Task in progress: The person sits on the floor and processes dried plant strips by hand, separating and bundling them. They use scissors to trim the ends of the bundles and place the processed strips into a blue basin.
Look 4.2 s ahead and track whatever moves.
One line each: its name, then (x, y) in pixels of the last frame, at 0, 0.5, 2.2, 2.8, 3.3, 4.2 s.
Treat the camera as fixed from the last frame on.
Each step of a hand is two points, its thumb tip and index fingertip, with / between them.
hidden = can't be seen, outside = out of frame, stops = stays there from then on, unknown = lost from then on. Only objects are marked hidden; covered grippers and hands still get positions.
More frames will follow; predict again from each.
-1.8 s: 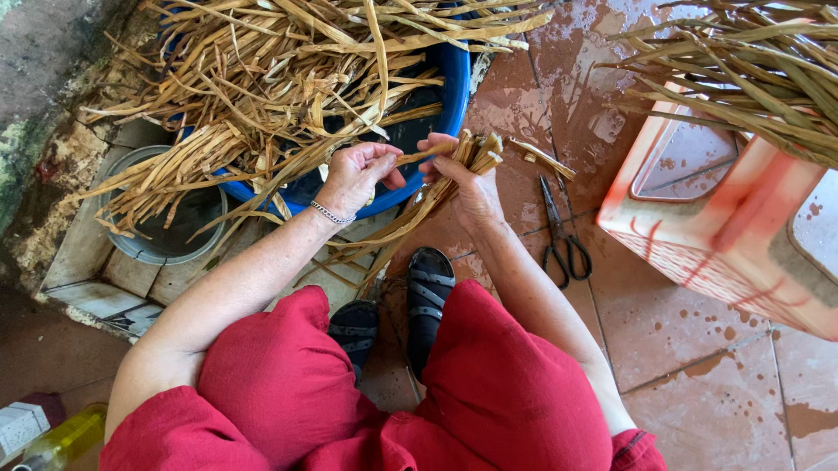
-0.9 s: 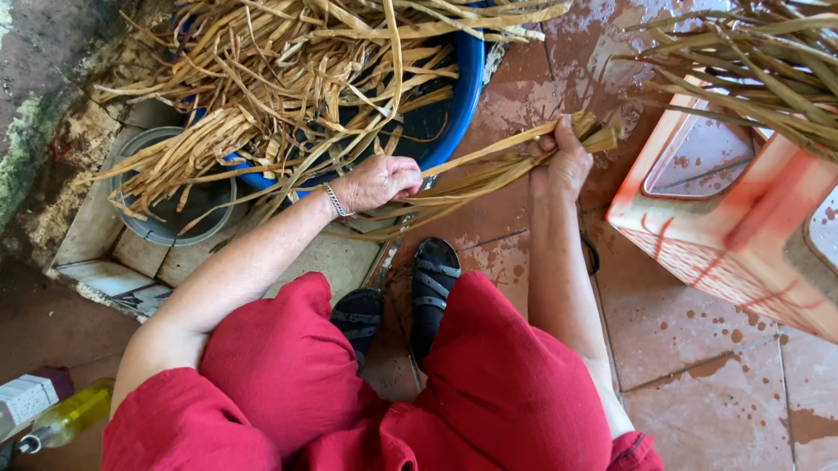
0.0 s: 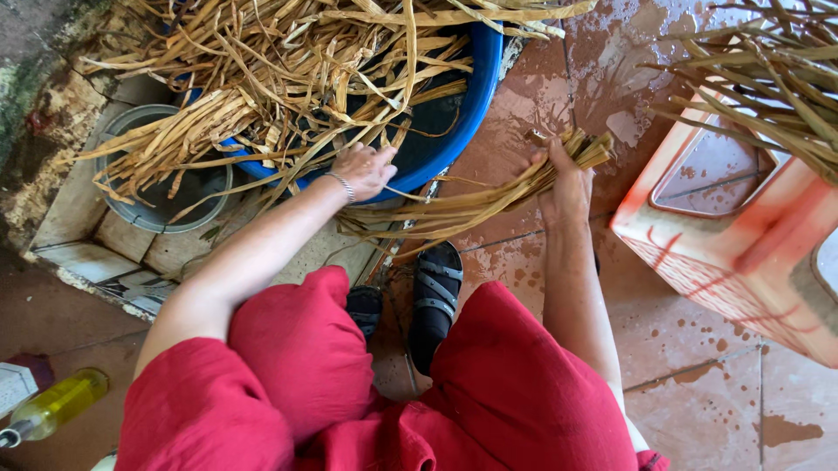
bundle of dried plant strips: (504, 196) (475, 221) (561, 179) (535, 187) (528, 186) (512, 182)
left hand: (392, 170)/(391, 156) (407, 162)/(417, 155) (479, 144)/(477, 141) (408, 180)/(403, 181) (332, 190)/(324, 190) (336, 130)/(339, 126)
right hand: (555, 137)/(552, 140) (481, 159)/(482, 157) (527, 127)/(520, 132) (623, 167)/(618, 175) (640, 158)/(638, 163) (595, 128)/(584, 143)

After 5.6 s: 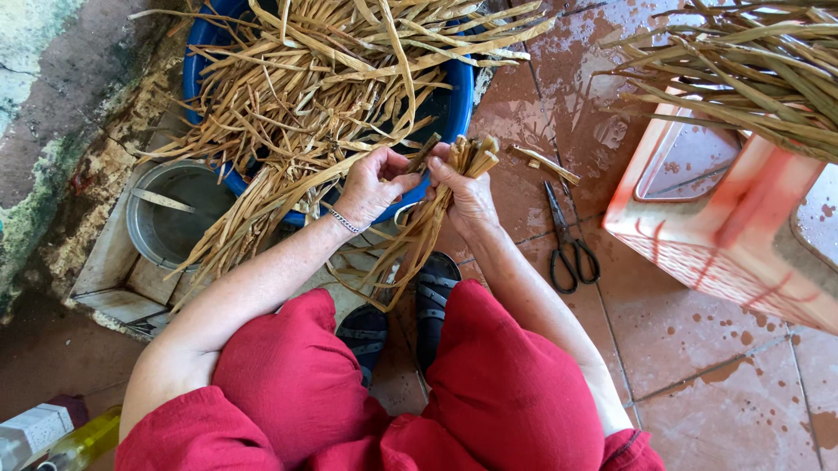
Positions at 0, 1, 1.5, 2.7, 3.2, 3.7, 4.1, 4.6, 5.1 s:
bundle of dried plant strips: (435, 209) (496, 214) (550, 245) (550, 245) (550, 245) (550, 245) (550, 245) (513, 220) (535, 241)
black scissors: (567, 246) (567, 246) (570, 245) (578, 327) (574, 333) (562, 323) (547, 298) (533, 287) (540, 287)
dried plant strip with a dark end: (416, 160) (448, 161) (513, 205) (568, 231) (569, 265) (513, 173) (490, 185) hidden hidden
left hand: (419, 180)/(408, 169) (412, 176)/(423, 167) (489, 186)/(485, 184) (535, 246)/(545, 231) (540, 271)/(550, 262) (504, 182)/(508, 168) (497, 195)/(490, 198) (511, 193)/(502, 187) (528, 234)/(526, 230)
right hand: (433, 162)/(437, 150) (536, 150)/(533, 150) (551, 249)/(563, 238) (595, 347)/(553, 306) (578, 337)/(548, 308) (554, 316)/(551, 311) (542, 297)/(530, 296) (542, 289)/(523, 275) (543, 287)/(524, 277)

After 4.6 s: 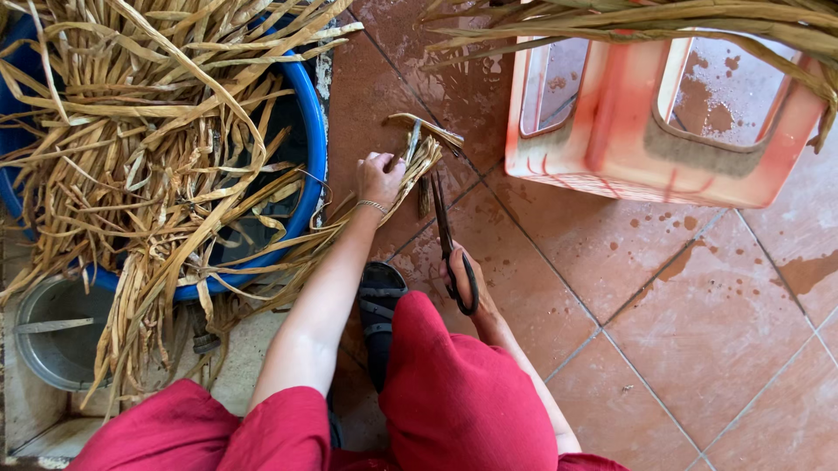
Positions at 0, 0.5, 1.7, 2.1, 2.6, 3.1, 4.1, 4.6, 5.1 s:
bundle of dried plant strips: (386, 196) (388, 215) (369, 212) (399, 239) (460, 247) (450, 220) (214, 211) (227, 195) (35, 159)
black scissors: (449, 249) (451, 249) (463, 268) (468, 257) stops
left hand: (401, 162)/(392, 160) (420, 200)/(420, 196) (377, 214)/(363, 201) (397, 229)/(397, 209) (338, 238)/(335, 230) (302, 176)/(285, 183) (244, 258)/(243, 250) (245, 268)/(252, 255) (252, 190)/(188, 121)
right hand: (458, 248)/(442, 240) (452, 246)/(437, 242) (458, 281)/(477, 265) (419, 191)/(412, 178) (587, 171)/(548, 192) (670, 134)/(620, 155) (280, 187)/(279, 179) (288, 197)/(284, 192) (168, 98)/(178, 115)

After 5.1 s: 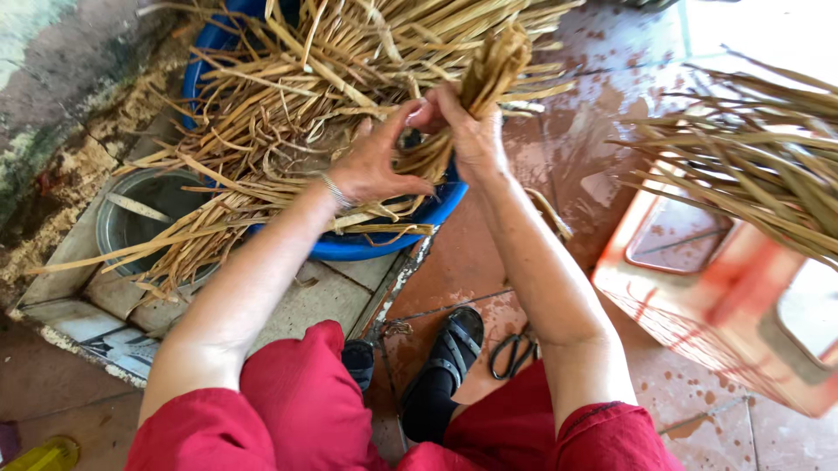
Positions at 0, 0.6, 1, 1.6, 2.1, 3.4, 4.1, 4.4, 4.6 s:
bundle of dried plant strips: (465, 111) (500, 113) (516, 115) (516, 107) outside hidden hidden hidden hidden
small bunch of dried plant strips: hidden hidden hidden hidden hidden hidden (435, 121) (487, 183) (521, 179)
left hand: (425, 182)/(414, 103) (455, 152)/(441, 140) (424, 162)/(416, 135) (368, 150)/(358, 140) (713, 112)/(769, 87) (388, 179)/(389, 172) (398, 148)/(394, 159) (447, 197)/(443, 196) (426, 200)/(429, 186)
right hand: (440, 85)/(430, 99) outside/(609, 12) (642, 16)/(596, 58) (690, 54)/(638, 88) outside outside (491, 198)/(482, 190) (549, 163)/(529, 157) (639, 174)/(623, 173)

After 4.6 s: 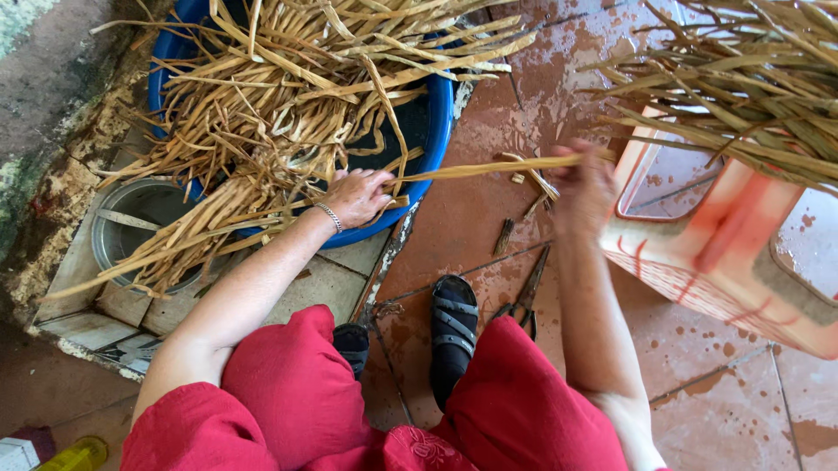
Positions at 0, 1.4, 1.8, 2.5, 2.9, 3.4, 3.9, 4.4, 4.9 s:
small bunch of dried plant strips: (478, 169) (505, 206) (491, 220) (467, 235) (457, 237) (455, 225) (480, 224) (461, 231) (465, 239)
dried plant strip: hidden hidden hidden (397, 191) (449, 181) (462, 176) (465, 169) (429, 180) (436, 185)
left hand: (389, 199)/(391, 184) (466, 224)/(458, 243) (392, 251)/(379, 266) (400, 200)/(395, 196) (456, 190)/(454, 195) (471, 181)/(470, 196) (449, 188)/(452, 195) (413, 187)/(424, 154) (411, 186)/(414, 189)
right hand: (594, 152)/(578, 152) (581, 149)/(576, 150) (628, 157)/(627, 170) (501, 170)/(493, 171) (468, 182)/(457, 172) (482, 167)/(462, 163) (509, 156)/(506, 138) (476, 199)/(460, 170) (471, 182)/(466, 177)

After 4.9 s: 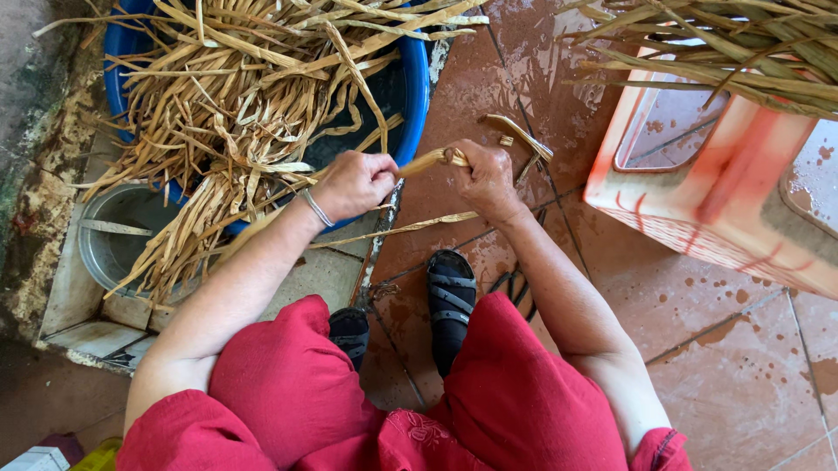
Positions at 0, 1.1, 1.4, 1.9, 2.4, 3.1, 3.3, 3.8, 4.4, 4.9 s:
small bunch of dried plant strips: (452, 218) (435, 219) (430, 220) (434, 223) (478, 209) (462, 206) (461, 211) (449, 210) (453, 208) (442, 188)
dried plant strip: (416, 165) (416, 178) (411, 180) (416, 171) (400, 118) hidden hidden hidden hidden hidden
dried plant strip: hidden hidden hidden hidden hidden hidden hidden hidden (347, 176) (401, 139)
left hand: (390, 168)/(394, 171) (416, 186)/(423, 164) (425, 188)/(429, 167) (420, 174)/(413, 162) (384, 132)/(383, 126) (369, 202)/(356, 211) (367, 177)/(369, 176) (347, 161)/(349, 157) (309, 189)/(296, 198) (352, 163)/(363, 169)
right hand: (452, 158)/(447, 153) (441, 178)/(433, 168) (437, 181)/(431, 170) (431, 169)/(425, 163) (464, 122)/(450, 114) (508, 125)/(497, 138) (507, 124)/(495, 141) (460, 137)/(450, 141) (466, 139)/(454, 145) (459, 130)/(445, 121)

